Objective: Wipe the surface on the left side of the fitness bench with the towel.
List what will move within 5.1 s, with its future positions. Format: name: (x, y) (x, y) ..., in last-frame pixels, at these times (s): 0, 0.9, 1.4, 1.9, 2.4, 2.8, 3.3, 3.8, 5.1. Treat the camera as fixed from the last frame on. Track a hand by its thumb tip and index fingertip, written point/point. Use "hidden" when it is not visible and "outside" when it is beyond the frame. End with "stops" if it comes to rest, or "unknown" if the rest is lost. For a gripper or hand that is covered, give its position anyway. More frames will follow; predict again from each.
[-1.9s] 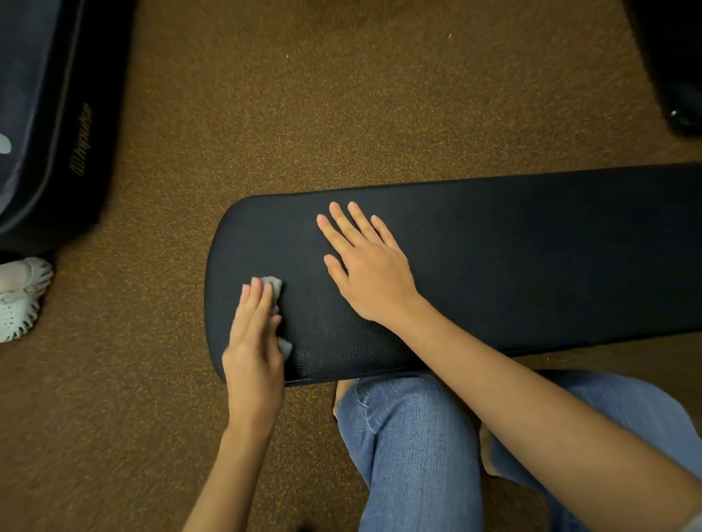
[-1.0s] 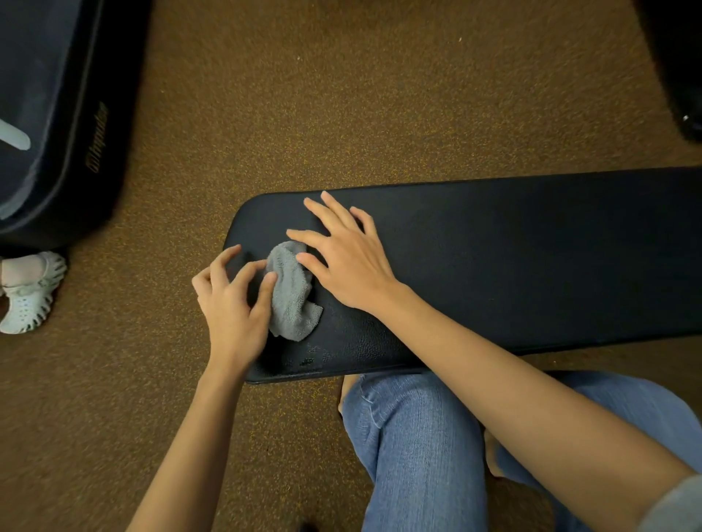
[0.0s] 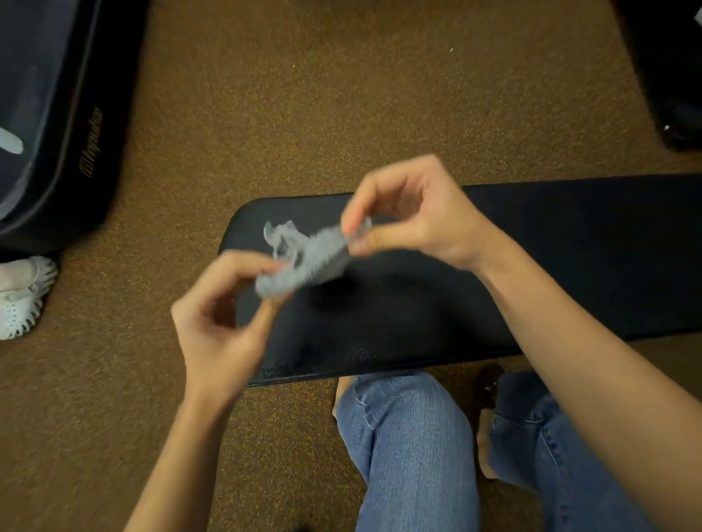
small gray towel: (311, 257) (319, 290) (305, 273) (208, 253) (284, 326) (277, 341) (277, 333) (292, 346) (330, 342)
left hand: (291, 286)/(284, 271) (334, 337)/(314, 296) (303, 308)/(307, 287) (212, 286)/(210, 276) (314, 335)/(272, 297) (319, 352)/(292, 317) (317, 340)/(285, 302) (290, 366)/(289, 334) (312, 354)/(328, 323)
right hand: (350, 255)/(338, 225) (352, 346)/(327, 294) (326, 284)/(316, 282) (357, 250)/(350, 217) (358, 248)/(355, 217) (365, 262)/(361, 224) stops

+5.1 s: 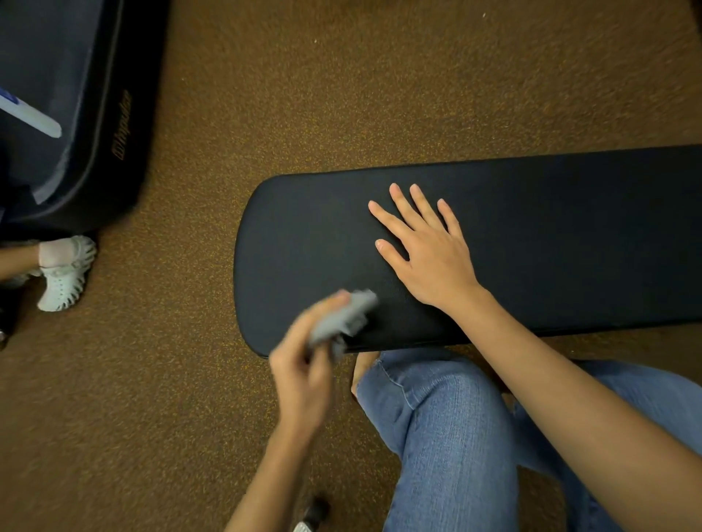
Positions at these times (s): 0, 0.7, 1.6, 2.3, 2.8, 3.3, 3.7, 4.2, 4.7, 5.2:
small gray towel: (344, 317) (297, 221) (365, 294) (369, 271) (361, 281) (367, 288) (392, 191) (365, 207) (380, 242) (402, 229)
left hand: (326, 328)/(343, 298) (306, 236)/(314, 206) (350, 314)/(351, 272) (306, 278)/(294, 245) (307, 280)/(305, 248) stops
right hand: (383, 238)/(377, 200) (383, 238)/(377, 200) (400, 208)/(386, 193) (342, 301)/(346, 242) (381, 287)/(353, 268) (383, 300)/(352, 291) (404, 196)/(391, 190) (378, 213)/(363, 201) (397, 254)/(371, 244) (425, 235)/(398, 227)

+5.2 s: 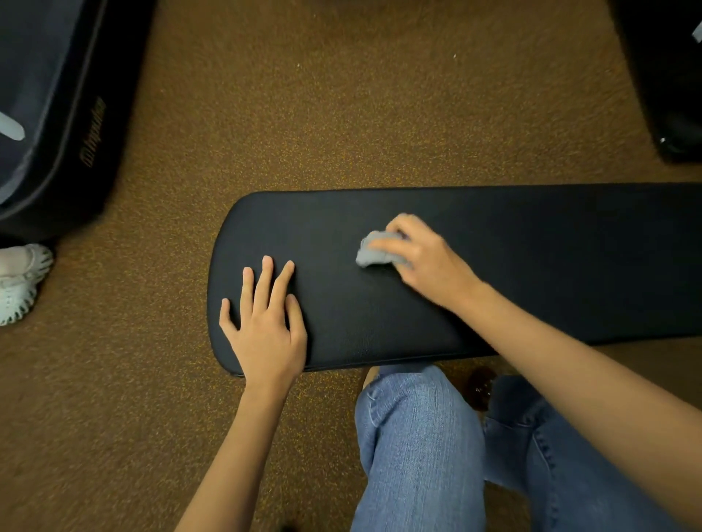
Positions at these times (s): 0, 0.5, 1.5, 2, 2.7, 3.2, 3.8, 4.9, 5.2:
small gray towel: (380, 249) (392, 256) (471, 281) (470, 289) (440, 198) (479, 202) (569, 207) (558, 264) (617, 256)
left hand: (287, 297)/(286, 264) (287, 297)/(287, 263) (416, 277)/(407, 241) (415, 279)/(406, 242) (414, 277)/(407, 241) (414, 278)/(408, 241) (485, 272)/(477, 232) stops
right hand: (401, 255)/(376, 247) (410, 258)/(390, 249) (461, 296)/(459, 267) (465, 298)/(459, 282) (428, 197)/(430, 187) (465, 206)/(464, 198) (562, 209)/(558, 196) (549, 272)/(542, 253) (612, 257)/(610, 242)

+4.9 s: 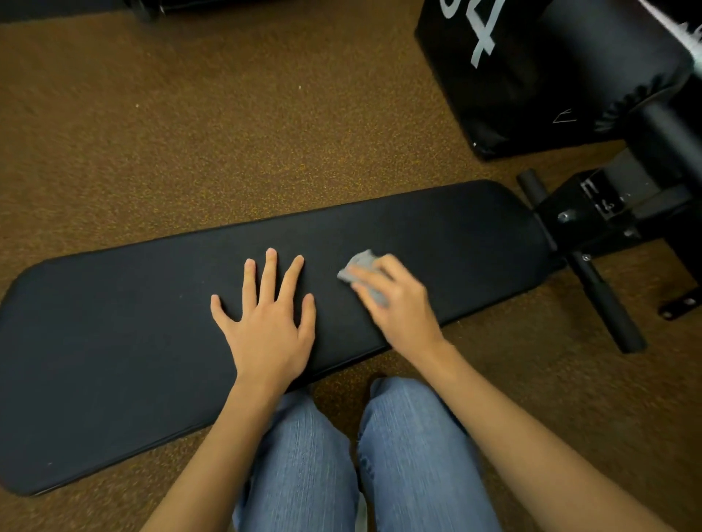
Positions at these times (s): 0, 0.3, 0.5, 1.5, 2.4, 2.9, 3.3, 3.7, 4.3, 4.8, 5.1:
small gray towel: (364, 274) (411, 256) (398, 282) (515, 289) (506, 247) (513, 212) (507, 226) (476, 248) (465, 218) (374, 225) (308, 244)
left hand: (305, 295)/(295, 258) (306, 295)/(297, 260) (305, 296)/(295, 258) (367, 283)/(348, 241) (378, 287)/(360, 246) (528, 223)/(510, 189) (498, 221)/(522, 190) (464, 243)/(480, 217) (461, 206)/(483, 187) (384, 212)/(387, 203) (308, 234)/(307, 214)
right hand: (358, 283)/(350, 267) (407, 258)/(404, 245) (395, 292)/(388, 276) (508, 295)/(508, 279) (499, 251)/(504, 227) (533, 241)/(537, 219) (508, 261)/(527, 229) (507, 264)/(518, 231) stops

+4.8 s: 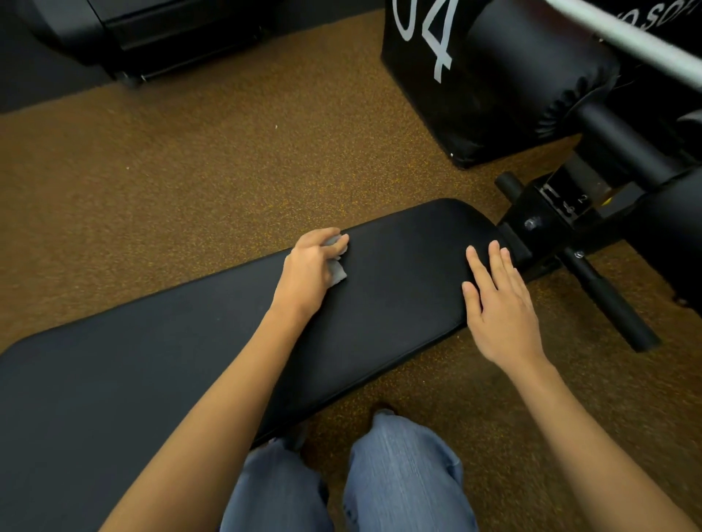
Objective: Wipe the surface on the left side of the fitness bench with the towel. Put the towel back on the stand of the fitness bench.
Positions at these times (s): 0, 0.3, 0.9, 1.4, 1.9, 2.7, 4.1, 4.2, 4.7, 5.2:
small gray towel: (333, 261) (270, 289) (247, 324) (222, 344) (170, 357) (281, 333) (515, 322) (553, 285) outside outside
left hand: (339, 248)/(344, 237) (268, 280)/(266, 260) (239, 317)/(246, 300) (213, 339)/(224, 321) (149, 367)/(160, 331) (277, 321)/(272, 285) (509, 260)/(532, 230) (554, 244)/(570, 202) outside outside
right hand: (470, 283)/(478, 248) (472, 282)/(479, 248) (430, 290)/(427, 269) (429, 291)/(427, 268) (429, 292)/(427, 268) (295, 372)/(276, 335) (630, 200)/(534, 224) (651, 239)/(536, 258) outside outside

